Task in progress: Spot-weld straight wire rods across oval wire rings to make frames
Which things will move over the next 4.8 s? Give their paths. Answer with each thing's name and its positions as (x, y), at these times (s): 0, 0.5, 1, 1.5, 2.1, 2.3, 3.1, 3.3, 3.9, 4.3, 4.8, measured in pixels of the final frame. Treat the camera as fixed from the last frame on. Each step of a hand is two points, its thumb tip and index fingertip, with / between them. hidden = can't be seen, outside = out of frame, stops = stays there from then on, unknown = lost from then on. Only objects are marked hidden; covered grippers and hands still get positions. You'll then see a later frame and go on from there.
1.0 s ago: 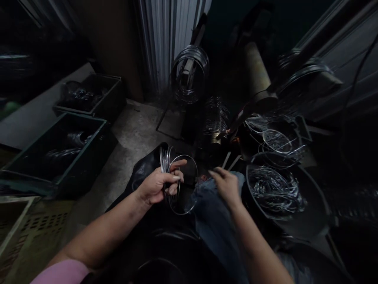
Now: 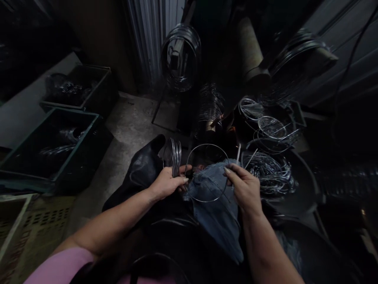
bundle of oval wire rings: (175, 159) (177, 155) (189, 147) (195, 135) (196, 133) (192, 134) (167, 141) (169, 137) (173, 131) (170, 143) (163, 158)
oval wire ring: (207, 173) (209, 166) (220, 160) (229, 146) (230, 143) (229, 143) (202, 155) (204, 151) (208, 142) (208, 142) (186, 155)
handful of straight wire rods: (239, 156) (202, 164) (204, 158) (211, 144) (213, 141) (216, 144) (203, 156) (206, 152) (213, 142) (218, 139) (199, 141)
left hand: (189, 179)/(191, 167) (195, 172)/(196, 160) (204, 164)/(207, 155) (212, 151)/(215, 143) (214, 147)/(216, 140) (210, 147)/(213, 141) (182, 155)/(186, 149) (185, 152)/(189, 145) (190, 143)/(193, 137) (183, 144)/(187, 140) (165, 147)/(179, 152)
right hand: (228, 169)/(228, 164) (192, 196)/(192, 176) (205, 184)/(200, 167) (214, 171)/(209, 156) (214, 167)/(208, 151) (217, 169)/(213, 153) (206, 185)/(204, 165) (208, 181)/(206, 161) (213, 172)/(211, 152) (219, 164)/(213, 151) (198, 144)/(200, 150)

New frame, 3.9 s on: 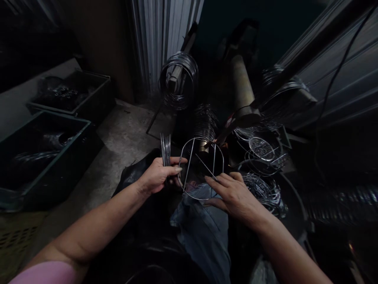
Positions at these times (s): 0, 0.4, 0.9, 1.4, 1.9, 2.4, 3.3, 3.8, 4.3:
bundle of oval wire rings: (166, 153) (162, 165) (153, 181) (164, 167) (169, 154) (170, 153) (188, 149) (162, 170) (165, 180)
oval wire ring: (201, 168) (201, 169) (178, 182) (199, 188) (206, 173) (207, 170) (223, 175) hidden hidden
handful of straight wire rods: (206, 167) (211, 167) (193, 167) (228, 165) (234, 151) (234, 148) (254, 160) (240, 164) (199, 172)
left hand: (183, 169)/(186, 161) (176, 168)/(180, 162) (156, 170)/(171, 175) (183, 180)/(184, 173) (190, 165)/(190, 159) (190, 161)/(191, 156) (209, 161)/(211, 157) (174, 183)/(177, 167) (175, 191)/(181, 180)
right hand: (206, 201)/(204, 179) (211, 196)/(207, 180) (191, 172)/(192, 177) (209, 176)/(211, 182) (215, 160)/(218, 166) (215, 156)/(218, 161) (235, 164)/(238, 167) (216, 162)/(217, 168) (187, 184)/(184, 184)

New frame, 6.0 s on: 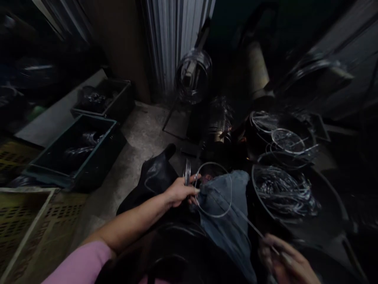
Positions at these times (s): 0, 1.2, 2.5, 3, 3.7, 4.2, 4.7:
bundle of oval wire rings: (188, 175) (183, 160) (200, 145) (199, 149) (208, 147) (204, 159) (191, 163)
oval wire ring: (213, 189) (218, 172) (238, 156) (237, 157) (237, 153) (229, 165) (217, 169)
handful of straight wire rods: (260, 235) (209, 167) (226, 147) (227, 149) hidden hidden hidden
handful of straight wire rods: hidden hidden hidden hidden hidden (293, 282) outside
left hand: (200, 192)/(199, 176) (200, 174)/(202, 162) (220, 156)/(220, 147) (214, 151)/(215, 149) (221, 153)/(223, 144) (217, 168)/(215, 158) (205, 174)/(204, 163)
right hand: (278, 251)/(266, 238) (204, 198)/(198, 176) (222, 177)/(215, 161) (220, 175)/(216, 159) (298, 257)/(300, 257) (292, 264)/(288, 262) outside/(303, 277)

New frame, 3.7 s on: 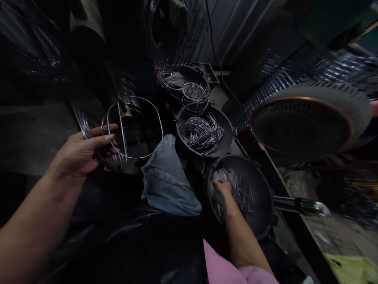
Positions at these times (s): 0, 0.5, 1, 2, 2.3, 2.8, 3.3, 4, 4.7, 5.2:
bundle of oval wire rings: (92, 138) (94, 155) (80, 169) (47, 174) (45, 169) (47, 164) (46, 150) (50, 151) (83, 184) (49, 168)
oval wire ring: (134, 128) (133, 144) (123, 155) (109, 164) (109, 162) (110, 158) (108, 144) (107, 139) (97, 137) (112, 164)
handful of straight wire rods: hidden (221, 188) (229, 191) (116, 158) (116, 160) (112, 157) (112, 144) (109, 135) (26, 158) (125, 135)
left hand: (113, 138)/(115, 126) (116, 156)/(115, 144) (106, 169)/(107, 157) (80, 176)/(88, 163) (78, 174)/(87, 161) (77, 168)/(88, 157) (77, 154)/(86, 144) (76, 147)/(83, 139) (72, 168)/(91, 167) (81, 164)/(91, 154)
right hand: (218, 173)/(219, 172) (218, 179)/(217, 179) (224, 194)/(223, 182) (141, 189)/(116, 172) (137, 185)/(118, 172) (131, 184)/(119, 167) (128, 170)/(117, 153) (128, 162)/(117, 146) (62, 164)/(65, 160) (120, 139)/(129, 146)

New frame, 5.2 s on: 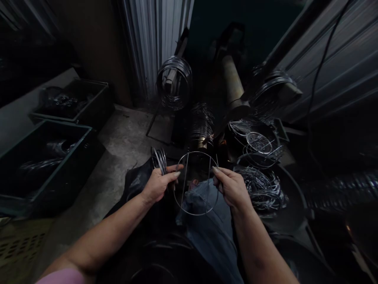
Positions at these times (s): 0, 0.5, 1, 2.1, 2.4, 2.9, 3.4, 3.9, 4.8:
bundle of oval wire rings: (160, 164) (167, 152) (168, 150) (177, 154) (160, 181) (161, 193) (165, 188) (167, 180) (181, 168)
oval wire ring: (197, 183) (205, 168) (207, 164) (214, 161) hidden hidden hidden hidden hidden
oval wire ring: hidden hidden hidden hidden hidden hidden (205, 206) (203, 190) (217, 181)
handful of straight wire rods: (217, 166) (227, 148) (226, 143) (235, 152) (219, 162) (201, 175) (230, 178) (223, 192) (209, 170)
left hand: (180, 173)/(182, 166) (188, 159)/(189, 154) (190, 155)/(190, 151) (190, 161)/(189, 151) (172, 195)/(177, 177) (170, 212)/(183, 195) (184, 215)/(190, 203) (186, 199)/(188, 186) (200, 183)/(202, 175)
right hand: (213, 168)/(212, 175) (214, 153)/(215, 158) (213, 147)/(215, 151) (231, 154)/(230, 156) (205, 172)/(206, 170) (187, 189)/(188, 178) (221, 190)/(218, 188) (213, 227)/(218, 194) (201, 204)/(198, 182)

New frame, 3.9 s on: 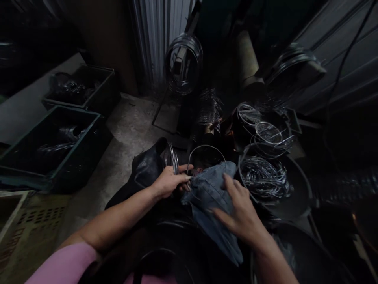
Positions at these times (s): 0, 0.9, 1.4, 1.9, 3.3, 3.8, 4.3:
bundle of oval wire rings: (172, 161) (186, 149) (189, 147) (189, 140) (193, 156) (185, 152) (177, 152)
oval wire ring: (207, 171) (222, 162) (225, 161) (226, 150) (227, 170) (223, 165) (215, 165)
handful of straight wire rods: (227, 172) (214, 152) (215, 150) (215, 141) hidden hidden hidden
left hand: (191, 178)/(192, 167) (205, 163)/(207, 157) (207, 161)/(210, 156) (208, 152)/(211, 146) (209, 170)/(208, 163) (205, 167)/(205, 159) (196, 167)/(198, 159)
right hand: (215, 203)/(222, 174) (204, 183)/(203, 164) (206, 182)/(204, 164) (208, 170)/(205, 154) unknown

